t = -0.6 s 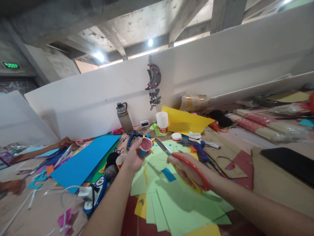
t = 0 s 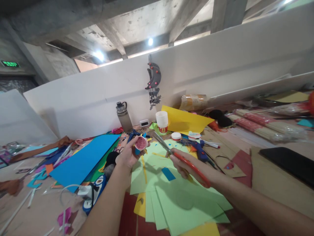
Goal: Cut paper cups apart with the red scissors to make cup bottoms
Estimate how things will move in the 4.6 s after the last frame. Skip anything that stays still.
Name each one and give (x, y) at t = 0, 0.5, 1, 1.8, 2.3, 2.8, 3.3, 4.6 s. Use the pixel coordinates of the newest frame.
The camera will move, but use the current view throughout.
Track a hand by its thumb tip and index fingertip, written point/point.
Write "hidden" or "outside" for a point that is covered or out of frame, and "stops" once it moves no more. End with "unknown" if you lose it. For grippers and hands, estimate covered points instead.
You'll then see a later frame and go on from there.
pink cup bottom with blue tabs: (141, 143) (140, 143) (140, 144) (139, 145) (140, 145) (143, 141) (153, 142) (156, 143)
left hand: (139, 136)/(141, 137) (138, 137)/(141, 138) (139, 137)/(140, 140) (139, 138)/(140, 141) (139, 138)/(140, 141) (138, 137)/(140, 137) (148, 139)/(150, 139) (151, 141)/(152, 142)
right hand: (169, 157)/(175, 163) (168, 160)/(175, 169) (169, 161)/(179, 169) (169, 162)/(182, 172) (169, 161)/(179, 170) (169, 160)/(174, 162) stops

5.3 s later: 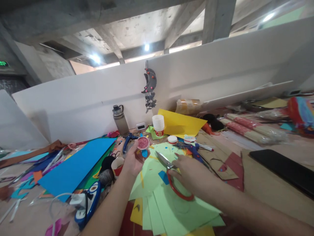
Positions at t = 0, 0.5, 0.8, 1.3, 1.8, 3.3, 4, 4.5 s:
pink cup bottom with blue tabs: (143, 143) (143, 145) (144, 145) (144, 145) (144, 146) (159, 161) (158, 148) (159, 150)
multicolored cup bottom with green tabs: (189, 139) (186, 136) (184, 135) (184, 134) (184, 136) (185, 143) stops
left hand: (137, 140)/(143, 139) (138, 140)/(144, 140) (139, 140)/(144, 140) (139, 140)/(144, 142) (140, 140)/(145, 142) (153, 146)/(159, 155) (157, 150)/(154, 151) (156, 149)/(153, 149)

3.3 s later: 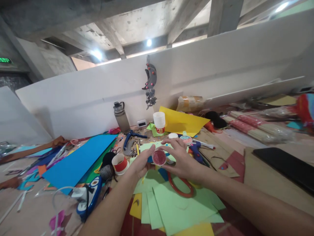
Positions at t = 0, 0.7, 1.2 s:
pink cup bottom with blue tabs: (159, 157) (158, 145) (158, 147)
left hand: (153, 143)/(159, 152) (157, 147)/(154, 147) (156, 146)/(153, 146)
right hand: (163, 163)/(158, 149) (182, 130)/(186, 125) (182, 142)/(186, 131)

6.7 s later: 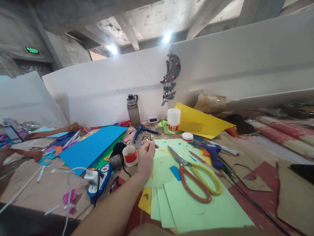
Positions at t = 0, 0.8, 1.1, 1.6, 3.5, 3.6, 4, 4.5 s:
left hand: (154, 141)/(157, 148) (142, 134)/(147, 140) (138, 132)/(142, 136) (156, 147)/(154, 148) (168, 149)/(168, 149) (169, 148)/(169, 149) (172, 148)/(171, 147) (173, 149)/(172, 149)

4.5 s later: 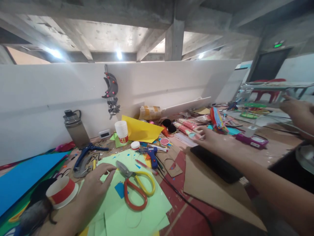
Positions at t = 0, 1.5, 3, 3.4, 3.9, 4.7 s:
multicolored cup bottom with green tabs: hidden (177, 152) (113, 155) (108, 163) (110, 165) (106, 162)
left hand: (114, 171)/(116, 170) (116, 175)/(120, 174) (104, 169)/(111, 156) (108, 173)/(106, 155) (111, 174)/(109, 157) (100, 165)/(106, 164)
right hand: (191, 138)/(193, 131) (166, 130)/(170, 126) (117, 164)/(114, 143) (112, 173)/(107, 154) (112, 173)/(110, 156) (120, 155)/(119, 154)

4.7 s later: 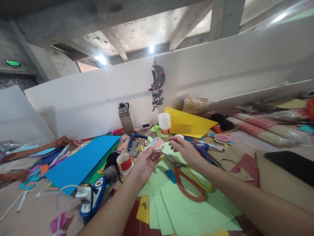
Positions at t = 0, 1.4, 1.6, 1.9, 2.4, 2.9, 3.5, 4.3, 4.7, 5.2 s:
multicolored cup bottom with green tabs: (156, 144) (155, 143) (160, 145) (160, 146) (161, 146) (162, 145) (167, 144) (242, 150) (243, 151) (246, 154)
left hand: (152, 146)/(157, 146) (151, 146)/(155, 147) (158, 149)/(156, 143) (162, 151)/(159, 142) (163, 153)/(160, 143) (160, 149)/(160, 147) (163, 151)/(161, 146) (165, 154)/(163, 150) (163, 151)/(161, 154) (165, 155)/(163, 157)
right hand: (170, 141)/(167, 140) (170, 142)/(166, 142) (169, 143)/(165, 142) (168, 146)/(164, 143) (168, 150)/(164, 142) (164, 156)/(162, 139) (166, 151)/(166, 140) (235, 152)/(250, 152) (213, 146)/(214, 138) unknown

